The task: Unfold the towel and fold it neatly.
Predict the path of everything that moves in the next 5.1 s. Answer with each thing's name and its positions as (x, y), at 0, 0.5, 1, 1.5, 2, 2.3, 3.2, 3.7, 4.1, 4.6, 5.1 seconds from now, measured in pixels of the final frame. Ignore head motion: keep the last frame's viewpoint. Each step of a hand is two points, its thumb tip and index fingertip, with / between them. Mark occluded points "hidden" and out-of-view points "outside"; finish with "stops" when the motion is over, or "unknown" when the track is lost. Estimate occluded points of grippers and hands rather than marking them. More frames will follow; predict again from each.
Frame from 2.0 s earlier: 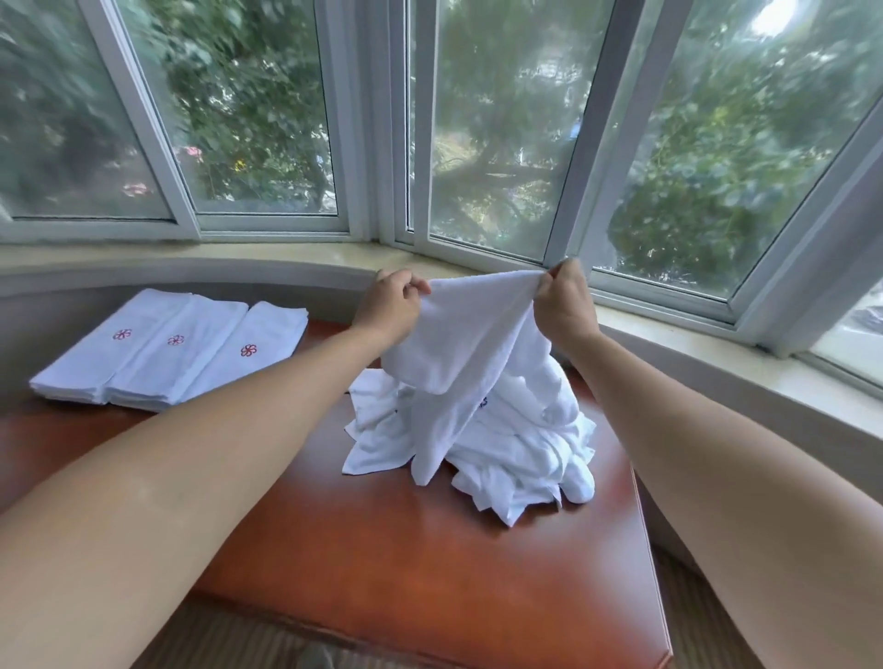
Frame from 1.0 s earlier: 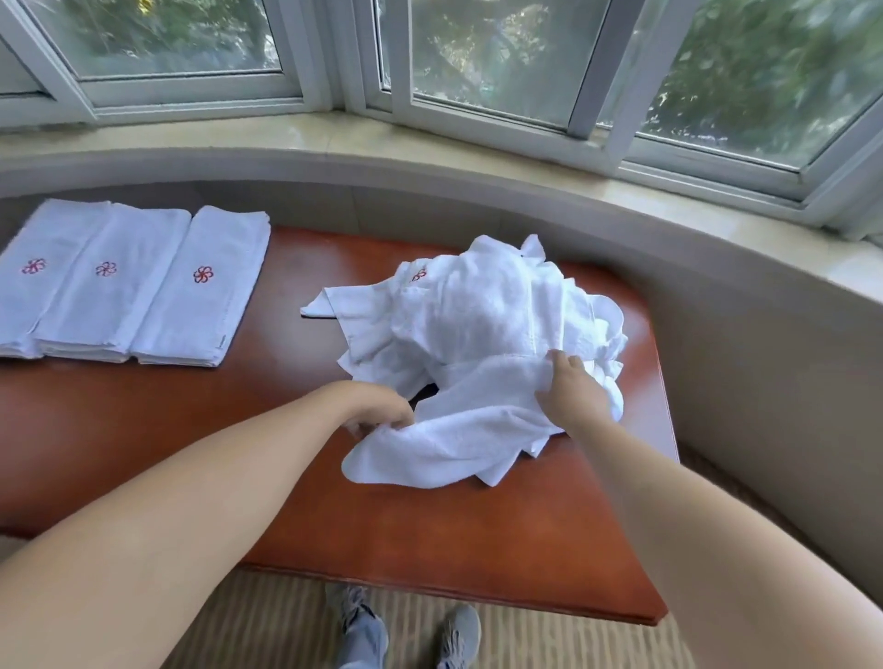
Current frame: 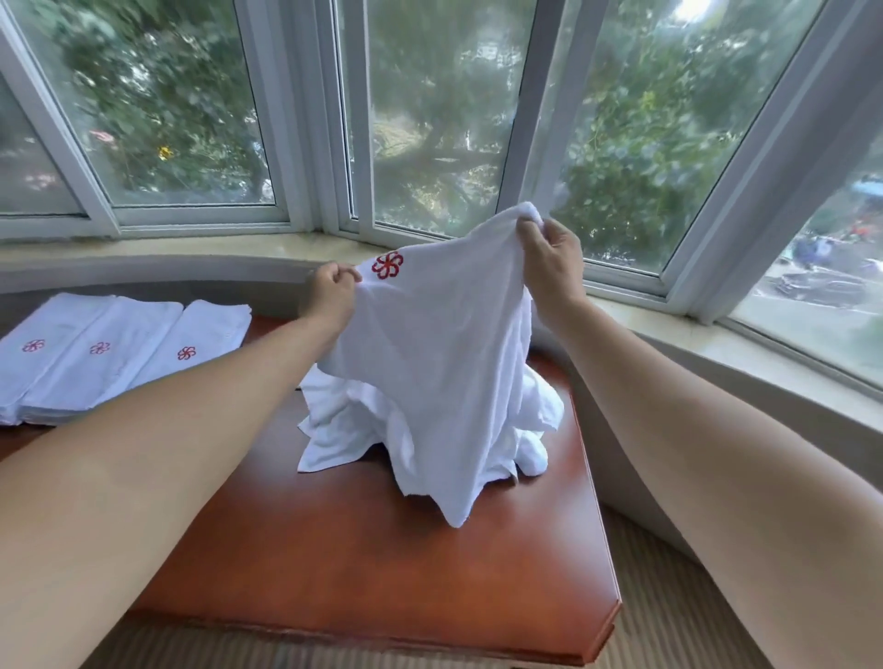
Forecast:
white towel with red flower: (439, 352) (385, 356) (270, 433) (255, 453) (273, 477) (279, 474) (232, 341) (240, 384) (247, 408) (248, 400) (257, 428)
left hand: (343, 279)/(361, 284) (254, 310)/(282, 304) (139, 350)/(172, 344) (171, 406)/(163, 392) (190, 524)/(173, 526) (207, 516)/(204, 525) (78, 300)/(66, 310) (78, 314)/(71, 311) (81, 338)/(73, 335) (89, 368)/(82, 368) (111, 437)/(93, 435)
right hand: (524, 226)/(535, 249) (435, 225)/(429, 238) (344, 370)/(342, 369) (321, 412)/(321, 404) (326, 457)/(330, 448) (337, 469)/(349, 469) (329, 291)/(332, 283) (342, 320)/(344, 319) (334, 338)/(341, 345) (338, 336)/(357, 344) (372, 364)/(376, 359)

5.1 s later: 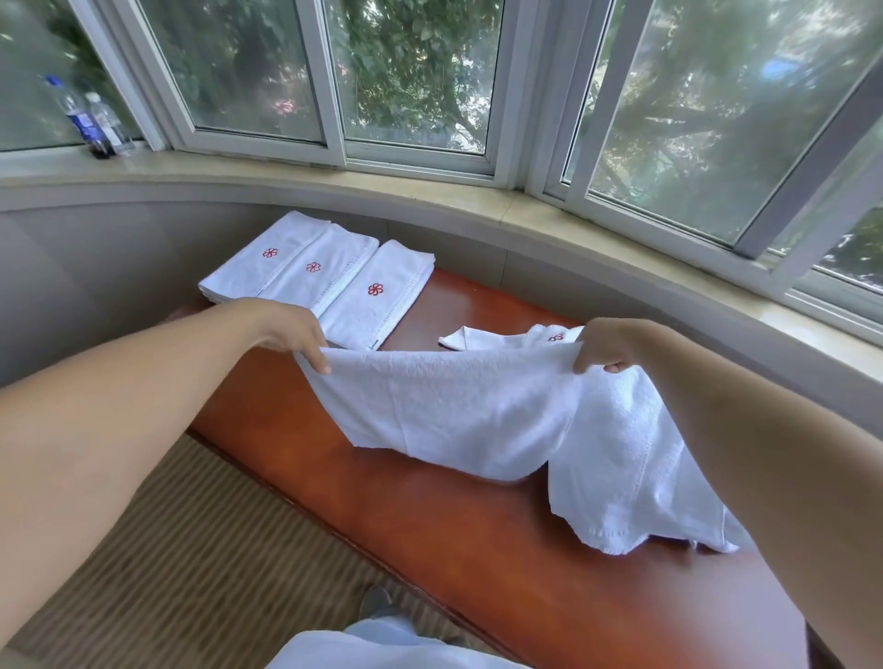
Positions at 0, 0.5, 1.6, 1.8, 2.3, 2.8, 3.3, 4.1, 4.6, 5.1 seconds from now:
white towel with red flower: (448, 403) (422, 394) (405, 411) (407, 413) (402, 375) (412, 396) (412, 397) (413, 398) (413, 391) (402, 322)
left hand: (330, 371)/(316, 363) (301, 375)/(291, 382) (310, 454)/(297, 442) (318, 464)/(303, 464) (319, 326)/(327, 320) (318, 438)/(313, 440) (313, 451)/(306, 451) (308, 451)/(296, 447) (307, 419)/(312, 413) (282, 265)/(289, 256)
right hand: (581, 371)/(585, 365) (559, 394)/(563, 398) (476, 481)/(493, 475) (490, 483)/(502, 495) (506, 340)/(505, 336) (495, 459)/(492, 458) (498, 470)/(502, 478) (495, 463)/(495, 468) (494, 455)/(495, 454) (541, 295)/(533, 288)

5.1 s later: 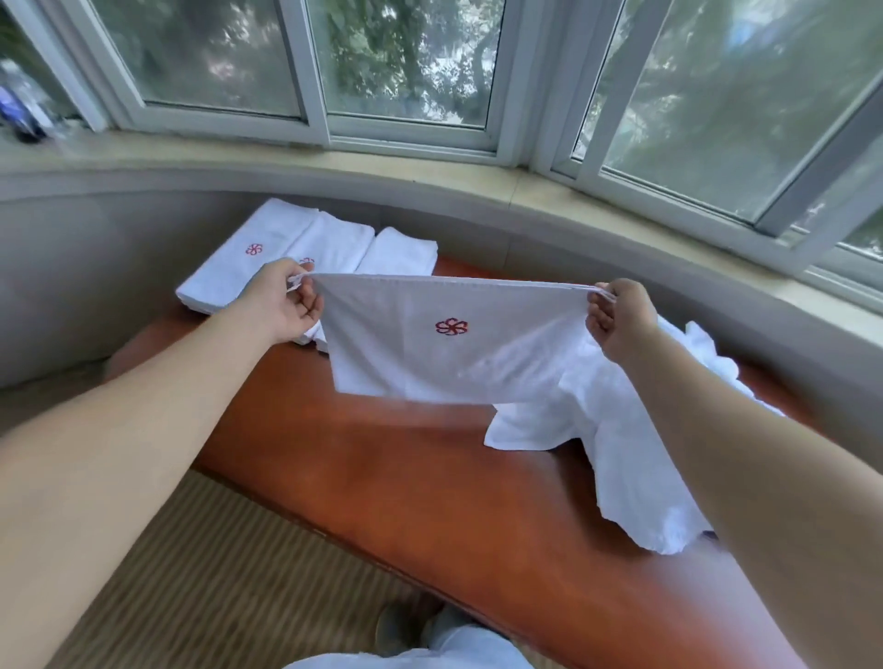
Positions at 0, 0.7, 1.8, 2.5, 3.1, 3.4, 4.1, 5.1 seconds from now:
white towel with red flower: (453, 338) (437, 353) (424, 429) (426, 426) (425, 428) (425, 431) (433, 428) (445, 429)
left hand: (305, 279)/(312, 268) (311, 352)/(314, 351) (319, 404)/(325, 407) (329, 392)/(334, 396) (413, 430)/(412, 401) (395, 447)/(389, 417) (460, 428)/(457, 401) (495, 401)/(502, 392)
right hand: (605, 298)/(597, 291) (568, 369)/(562, 369) (528, 412)/(519, 413) (521, 397)/(511, 405) (438, 433)/(442, 406) (454, 445)/(460, 417) (528, 453)/(540, 457) (520, 455)/(530, 454)

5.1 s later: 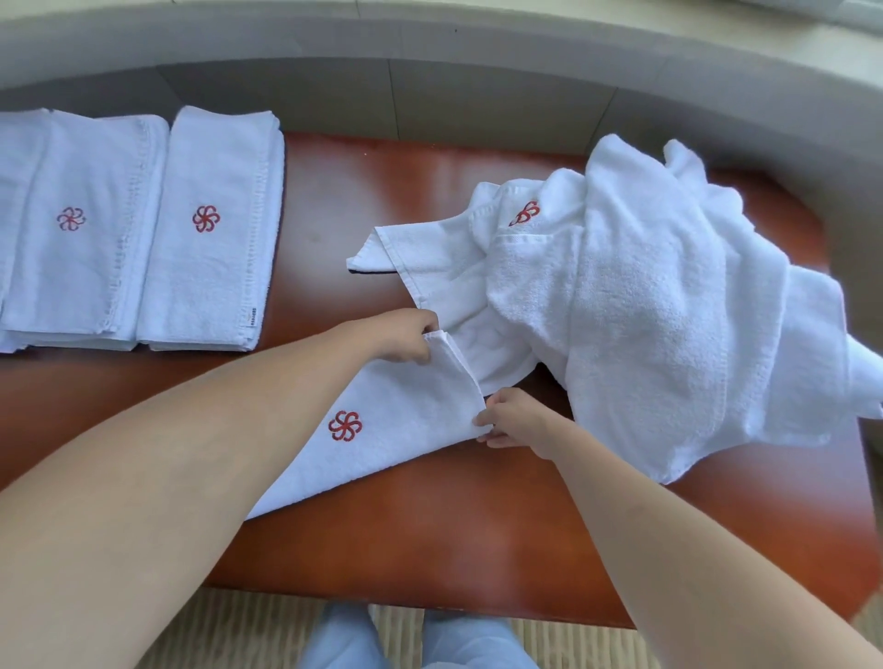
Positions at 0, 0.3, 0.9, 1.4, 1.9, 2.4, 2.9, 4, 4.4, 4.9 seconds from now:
white towel with red flower: (362, 425) (319, 434) (77, 438) outside (50, 230) (131, 201) (202, 229) (235, 236) (215, 224) (192, 217)
left hand: (421, 359)/(427, 344) (336, 363)/(366, 348) outside outside outside outside/(7, 29) (144, 99)/(148, 96) (170, 103)/(177, 97) (191, 175)/(207, 153) (150, 325)/(163, 264)
right hand: (473, 421)/(486, 414) (435, 413)/(442, 407) (36, 383)/(29, 363) outside outside (117, 41)/(112, 28) (226, 100)/(227, 98) (262, 134)/(267, 135) (237, 172)/(242, 142) (210, 323)/(227, 268)

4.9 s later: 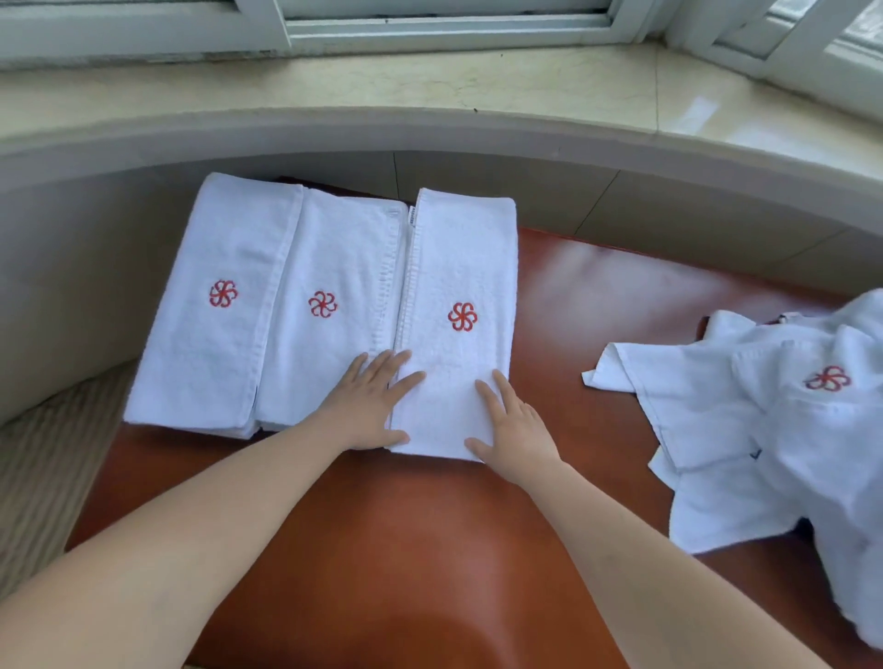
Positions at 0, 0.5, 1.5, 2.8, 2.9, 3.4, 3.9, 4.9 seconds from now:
white towel with blue flower: (862, 483) (862, 483) (862, 483) (865, 475) (869, 477) outside outside (843, 623)
left hand: (406, 433)/(420, 367) (401, 514)/(408, 459) outside outside outside outside unknown
right hand: (468, 439)/(483, 379) (497, 528)/(507, 471) outside outside outside outside unknown

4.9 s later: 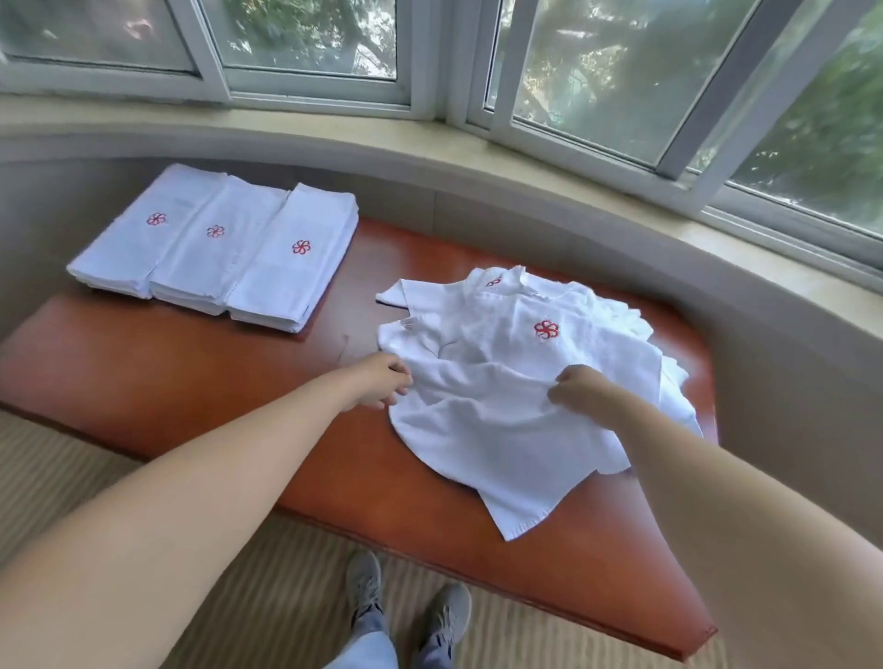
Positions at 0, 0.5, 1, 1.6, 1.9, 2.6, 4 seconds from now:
white towel with blue flower: (490, 430) (436, 412) (377, 421) (368, 397) (378, 397) (370, 395) (354, 397)
left hand: (408, 376)/(410, 381) (446, 397)/(436, 407) (295, 434)/(299, 441) (291, 369)/(291, 374) (296, 387)/(296, 406) (318, 405)/(297, 401) (259, 435)/(258, 430)
right hand: (559, 401)/(556, 397) (420, 469)/(414, 476) (435, 431)/(433, 431) (425, 370)/(425, 375) (430, 391)/(432, 393) (425, 403)/(433, 403) (425, 369)/(410, 390)

